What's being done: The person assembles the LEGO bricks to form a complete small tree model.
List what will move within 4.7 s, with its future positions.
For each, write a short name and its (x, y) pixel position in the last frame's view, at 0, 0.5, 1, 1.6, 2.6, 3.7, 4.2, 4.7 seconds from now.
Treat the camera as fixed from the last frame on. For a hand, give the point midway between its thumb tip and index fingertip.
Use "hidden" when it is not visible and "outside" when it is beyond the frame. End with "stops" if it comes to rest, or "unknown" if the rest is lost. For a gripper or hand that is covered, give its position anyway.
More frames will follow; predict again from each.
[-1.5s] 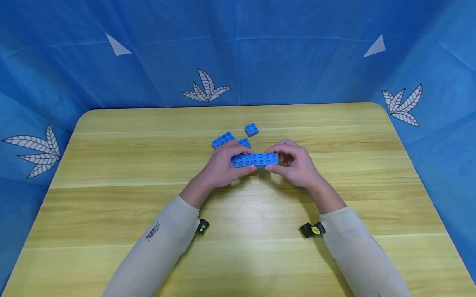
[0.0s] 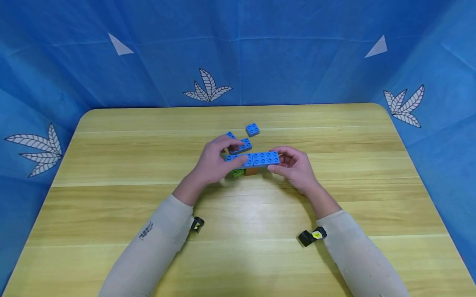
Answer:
blue 2x4 LEGO brick: (241, 146) (241, 146) (241, 146) (240, 146) (237, 138) (250, 150) (252, 155) (255, 155)
left hand: (247, 151) (230, 141) (233, 146) (231, 149) (232, 141) (242, 153) (245, 157) (246, 158)

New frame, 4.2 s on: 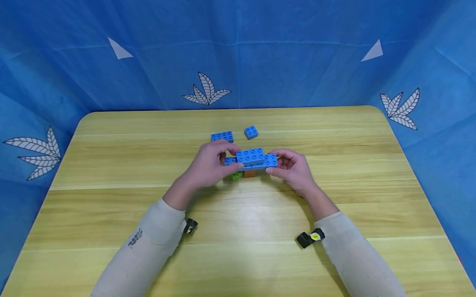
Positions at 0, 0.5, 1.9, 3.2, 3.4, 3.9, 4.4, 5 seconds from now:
right hand: (270, 162) (268, 158) (264, 159) (259, 158) stops

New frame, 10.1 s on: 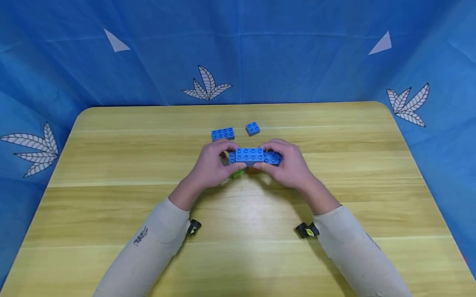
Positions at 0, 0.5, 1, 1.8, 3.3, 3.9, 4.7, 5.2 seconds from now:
small blue 2x2 LEGO brick: (253, 129) (253, 129) (253, 129) (253, 129) (265, 124) (273, 136) (274, 156) (273, 156)
right hand: (257, 158) (277, 131) (265, 125) (253, 127) (266, 123) (274, 135) (274, 156) (272, 157)

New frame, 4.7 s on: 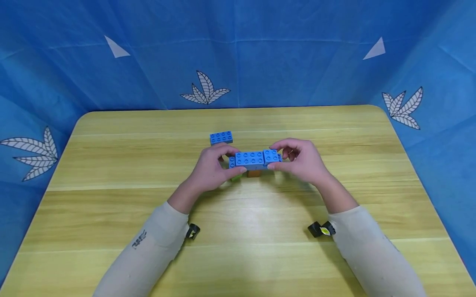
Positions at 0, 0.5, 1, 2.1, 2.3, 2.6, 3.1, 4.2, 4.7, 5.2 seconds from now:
blue 2x4 LEGO brick: (221, 138) (221, 138) (221, 138) (221, 138) (221, 138) (221, 138) (221, 138) (221, 138) (220, 136) (232, 128)
left hand: (245, 162) (245, 162) (245, 162) (244, 163) (241, 160) (229, 148) (217, 135) (217, 139) (217, 136) (227, 130)

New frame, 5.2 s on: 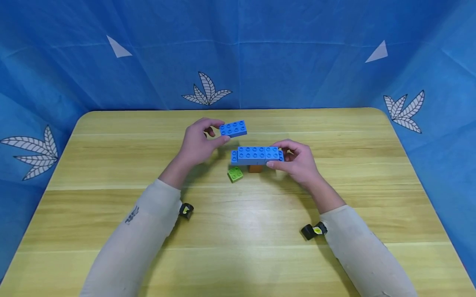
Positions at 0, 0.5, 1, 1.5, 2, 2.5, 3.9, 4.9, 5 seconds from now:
blue 2x4 LEGO brick: (234, 130) (246, 132) (256, 143) (260, 148) (260, 149) (260, 149) (259, 151) (262, 147) (262, 147)
left hand: (228, 131) (240, 133) (250, 144) (254, 148) (255, 149) (255, 150) (247, 152) (237, 173) (237, 174)

